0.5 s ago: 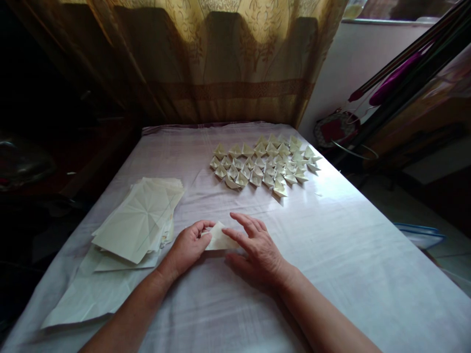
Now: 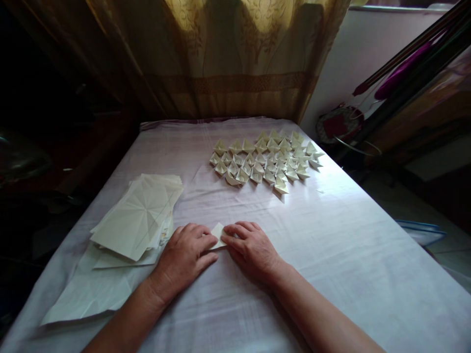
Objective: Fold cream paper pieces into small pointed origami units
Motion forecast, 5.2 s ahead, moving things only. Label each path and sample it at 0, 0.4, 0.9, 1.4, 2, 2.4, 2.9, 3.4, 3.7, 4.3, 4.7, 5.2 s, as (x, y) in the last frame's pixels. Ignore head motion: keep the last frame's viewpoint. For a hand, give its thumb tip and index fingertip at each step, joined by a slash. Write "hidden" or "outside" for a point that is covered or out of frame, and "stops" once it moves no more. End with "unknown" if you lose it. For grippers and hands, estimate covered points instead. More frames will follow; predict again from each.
left hand: (213, 251)/(216, 248) (211, 238)/(207, 243) (208, 235)/(205, 239) (208, 236)/(203, 239) (207, 235)/(203, 239) (208, 236)/(203, 238) (208, 235)/(204, 235) (204, 235)/(202, 237) (218, 236)/(207, 232) (202, 237)/(197, 235) (202, 237)/(204, 234) (203, 240)/(210, 236)
right hand: (228, 245)/(220, 241) (232, 235)/(233, 239) (233, 233)/(236, 238) (233, 232)/(236, 239) (233, 232)/(235, 239) (233, 233)/(232, 232) (218, 234)/(230, 234) (233, 234)/(232, 235) (232, 234)/(231, 235) (236, 235)/(231, 235) (238, 234)/(229, 235) (211, 261)/(208, 233)

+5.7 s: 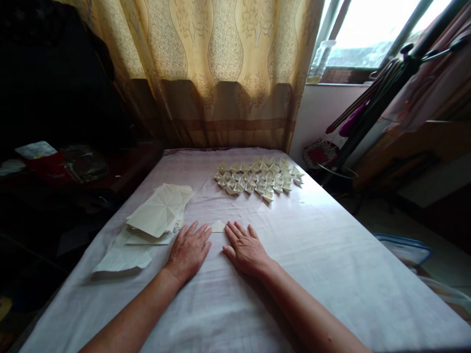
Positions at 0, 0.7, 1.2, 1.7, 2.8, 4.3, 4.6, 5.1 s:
left hand: (207, 241)/(212, 230) (216, 242)/(214, 224) (214, 249)/(214, 232) (217, 230)/(215, 220) (221, 232)/(226, 228) (221, 242)/(227, 237) stops
right hand: (222, 246)/(224, 227) (223, 245)/(224, 227) (224, 246)/(224, 227) (231, 231)/(227, 225) (231, 231)/(227, 231) (233, 234)/(231, 234) (234, 230)/(230, 231) (231, 234)/(231, 239)

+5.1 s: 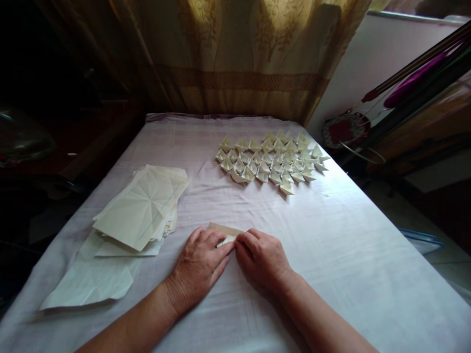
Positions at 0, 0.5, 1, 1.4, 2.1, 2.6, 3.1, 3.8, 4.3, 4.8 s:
left hand: (226, 256)/(235, 247) (196, 237)/(211, 231) (199, 237)/(211, 232) (195, 237)/(211, 230) (208, 240)/(210, 241) (210, 238)/(209, 242) (208, 236)/(210, 238) (205, 233)/(211, 231) (211, 238)/(221, 233) (213, 241)/(220, 238)
right hand: (240, 242)/(239, 248) (232, 251)/(237, 254) (224, 257)/(231, 245) (222, 260)/(232, 242) (229, 251)/(230, 238) (230, 251)/(231, 237) (228, 250)/(232, 242) (230, 248)/(229, 239) (233, 247)/(229, 241) (235, 246)/(232, 244)

